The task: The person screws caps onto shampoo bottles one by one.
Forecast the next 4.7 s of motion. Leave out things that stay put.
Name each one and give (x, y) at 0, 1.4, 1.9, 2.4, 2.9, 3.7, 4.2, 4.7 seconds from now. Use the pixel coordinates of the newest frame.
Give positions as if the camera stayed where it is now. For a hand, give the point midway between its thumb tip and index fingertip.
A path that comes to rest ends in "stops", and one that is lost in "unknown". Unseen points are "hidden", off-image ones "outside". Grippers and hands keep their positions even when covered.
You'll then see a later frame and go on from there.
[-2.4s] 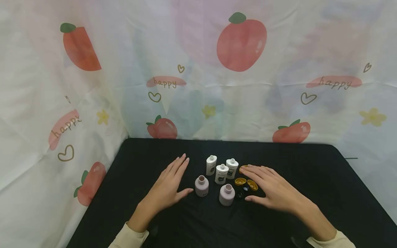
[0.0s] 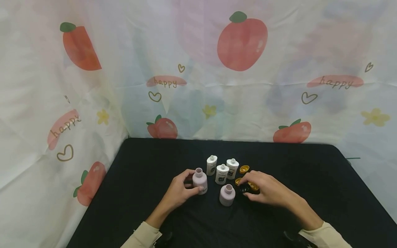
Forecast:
pale pink shampoo bottle: (200, 182) (202, 173) (208, 175) (212, 177) stops
black screw cap: (244, 188) (236, 167) (230, 164) (225, 162) (219, 163) (218, 166) (216, 165) (215, 164)
left hand: (208, 180) (209, 170) (216, 173) (220, 175) stops
right hand: (249, 189) (242, 168) (237, 165) (231, 163) (227, 163) (224, 166) stops

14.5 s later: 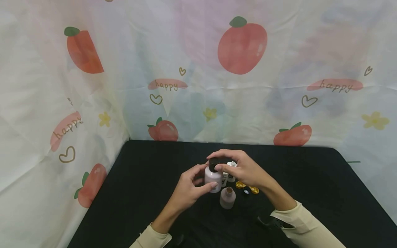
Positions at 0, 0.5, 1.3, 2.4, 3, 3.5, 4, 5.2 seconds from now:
pale pink shampoo bottle: (213, 179) (212, 179) (212, 180) (210, 176) (202, 176) (194, 180) (185, 186) (170, 192)
black screw cap: (215, 165) (214, 163) (213, 163) (211, 162) (202, 165) (192, 172) (184, 178) (169, 184)
left hand: (221, 174) (221, 173) (219, 173) (217, 171) (210, 172) (202, 177) (193, 183) (178, 189)
right hand: (219, 163) (218, 163) (219, 162) (218, 160) (209, 165) (198, 172) (190, 179) (175, 184)

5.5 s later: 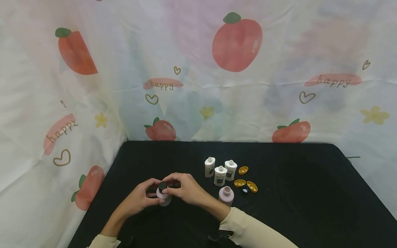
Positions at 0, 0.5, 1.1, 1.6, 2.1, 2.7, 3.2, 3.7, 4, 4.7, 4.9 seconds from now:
left hand: (172, 192) (170, 194) (173, 189) (181, 176) (193, 177) (208, 182) (221, 186) (226, 189) (228, 192) (232, 194) (233, 194)
right hand: (169, 186) (167, 189) (175, 188) (191, 179) (208, 175) (226, 174) (238, 174) (246, 182) (250, 186) stops

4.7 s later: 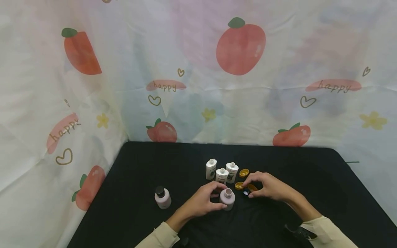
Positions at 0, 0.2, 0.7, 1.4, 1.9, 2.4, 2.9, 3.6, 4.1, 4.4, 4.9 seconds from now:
pale pink shampoo bottle: (227, 200) (227, 200) (227, 200) (221, 197) (214, 189) (208, 182) (206, 176) (208, 173) (210, 175) stops
black screw cap: (246, 194) (246, 194) (247, 194) (245, 188) (240, 182) (239, 172) (235, 164) (227, 161) (221, 160) stops
left hand: (234, 196) (235, 196) (235, 198) (229, 195) (223, 186) (217, 179) (213, 173) (214, 170) (217, 172) stops
right hand: (252, 190) (252, 191) (252, 192) (250, 188) (247, 179) (245, 171) (241, 163) (234, 162) (228, 161) stops

